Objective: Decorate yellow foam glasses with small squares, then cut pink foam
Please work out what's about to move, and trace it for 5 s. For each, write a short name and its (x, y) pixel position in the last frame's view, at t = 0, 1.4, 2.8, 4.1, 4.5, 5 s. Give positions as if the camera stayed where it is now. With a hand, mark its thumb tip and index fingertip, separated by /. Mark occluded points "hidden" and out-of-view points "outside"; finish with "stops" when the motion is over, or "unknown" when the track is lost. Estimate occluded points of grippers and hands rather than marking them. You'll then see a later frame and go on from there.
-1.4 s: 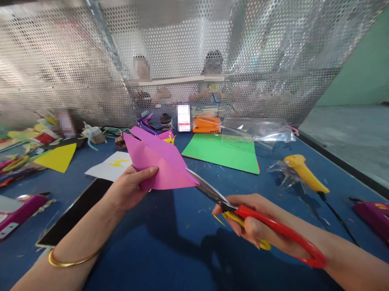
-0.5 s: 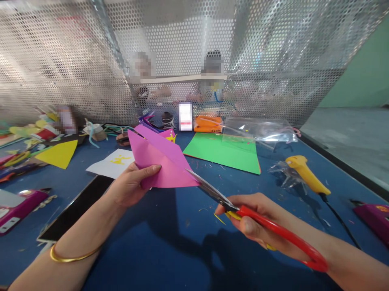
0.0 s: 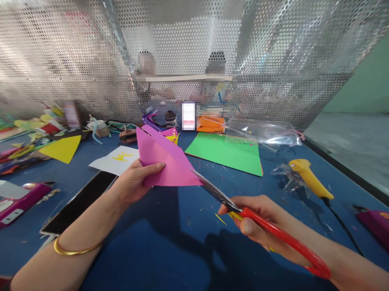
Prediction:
red and yellow handled scissors: (246, 214) (247, 216) (245, 216) (236, 224) (235, 226) (233, 226)
pink foam triangle sheet: (165, 161) (165, 160) (166, 161) (169, 165) (170, 165) (173, 168)
left hand: (168, 165)/(167, 158) (167, 165)/(165, 156) (167, 165)/(168, 160) (172, 172)/(172, 163) (172, 172)/(173, 164) (177, 177)/(176, 167)
right hand: (237, 221)/(225, 221) (246, 230)/(219, 215) (231, 224)/(226, 223) (225, 230)/(221, 233) (227, 237)/(217, 231) (226, 232)/(215, 231)

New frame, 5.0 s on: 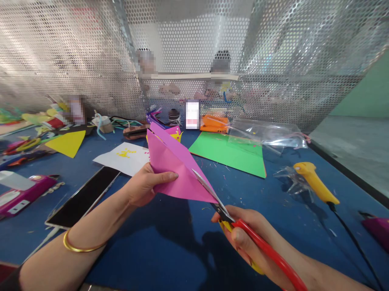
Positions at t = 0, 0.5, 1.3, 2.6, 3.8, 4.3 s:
pink foam triangle sheet: (177, 166) (179, 165) (181, 172) (180, 172) (186, 181) (187, 182)
left hand: (180, 174)/(180, 164) (180, 175)/(180, 165) (181, 174)/(180, 163) (183, 177)/(181, 166) (191, 184)/(191, 176) (187, 176)/(189, 169)
right hand: (230, 232)/(217, 230) (222, 234)/(216, 234) (223, 246)/(223, 238) (229, 240)/(235, 243) (212, 240)/(233, 240) (213, 239)/(232, 237)

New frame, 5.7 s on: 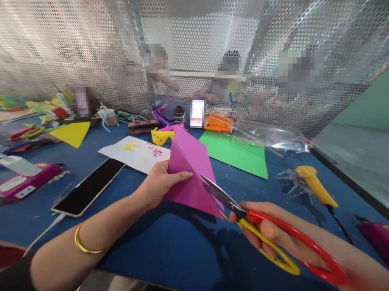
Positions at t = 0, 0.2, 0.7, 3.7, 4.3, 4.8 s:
red and yellow handled scissors: (250, 220) (245, 217) (243, 219) (231, 221) (232, 218) (258, 202)
pink foam triangle sheet: (190, 176) (189, 176) (190, 177) (198, 182) (197, 184) (192, 190)
left hand: (195, 172)/(192, 167) (194, 171)/(192, 166) (194, 171)/(192, 165) (201, 179)/(199, 173) (201, 179)/(199, 173) (194, 172)/(194, 167)
right hand: (263, 226)/(231, 221) (254, 231)/(243, 233) (256, 235)/(242, 233) (224, 231)/(217, 230) (220, 223)/(226, 231) (251, 195)/(239, 193)

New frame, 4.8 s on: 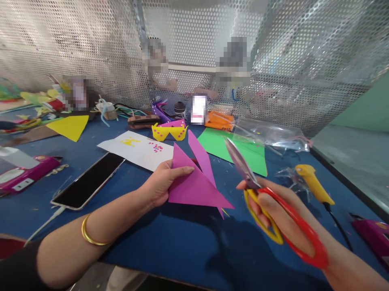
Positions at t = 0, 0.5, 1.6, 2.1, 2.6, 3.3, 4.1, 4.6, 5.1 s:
red and yellow handled scissors: (263, 196) (253, 192) (263, 208) stops
pink foam triangle sheet: (193, 186) (192, 186) (193, 186) (199, 200) (206, 214) (212, 224) (217, 232) (219, 235) (219, 227)
pink foam offcut: (202, 158) (201, 163) (246, 147) (248, 156) stops
left hand: (196, 168)/(195, 163) (192, 165)/(192, 164) (188, 158)/(196, 161) (201, 169)/(201, 168) (202, 174)/(201, 173) (199, 172)/(198, 171) (204, 180)/(205, 184) (204, 184)/(207, 188) (202, 182)/(204, 185)
right hand: (253, 191)/(239, 189) (250, 187)/(253, 188) (257, 148)/(261, 141) (212, 186)/(212, 195) (208, 191)/(214, 202) (208, 193)/(206, 196) (208, 193)/(208, 198) (208, 191)/(210, 200) (211, 191)/(213, 199)

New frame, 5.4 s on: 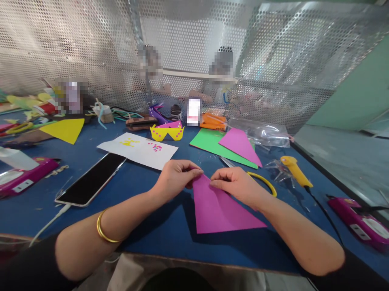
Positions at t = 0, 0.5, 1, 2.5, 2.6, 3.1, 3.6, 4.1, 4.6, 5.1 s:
pink foam triangle sheet: (217, 210) (210, 190) (207, 184) (192, 168) (192, 167) (197, 166) (208, 161) (213, 187) (202, 153) (200, 149)
left hand: (203, 170)/(202, 175) (194, 156)/(197, 162) (193, 158)/(194, 159) (188, 150)/(187, 149) (187, 150)/(186, 149) (191, 150)/(189, 151) (174, 136)/(190, 151) (210, 185)/(208, 187) (196, 162)/(190, 161) (188, 151)/(187, 154)
right hand: (211, 183)/(212, 188) (220, 182)/(222, 188) (221, 176)/(222, 182) (224, 169)/(227, 173) (224, 170)/(228, 173) (222, 157)/(219, 167) (236, 150)/(234, 159) (243, 148)/(233, 152) (207, 185)/(211, 194) (208, 184)/(215, 190)

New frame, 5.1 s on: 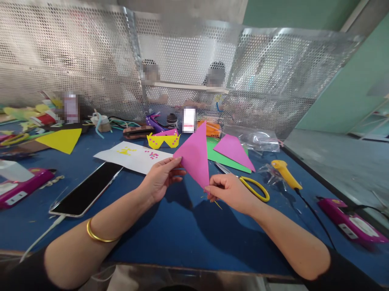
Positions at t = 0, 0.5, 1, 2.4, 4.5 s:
pink foam triangle sheet: (195, 156) (202, 166) (202, 171) (201, 161) (207, 169)
left hand: (184, 159)/(183, 161) (190, 162)/(184, 169) (191, 166)/(187, 169) (196, 167)/(200, 168) (205, 186)/(203, 188)
right hand: (203, 189)/(210, 195) (209, 171)/(208, 180) (210, 170)/(210, 178) (219, 163)/(220, 171) (220, 165)/(223, 171)

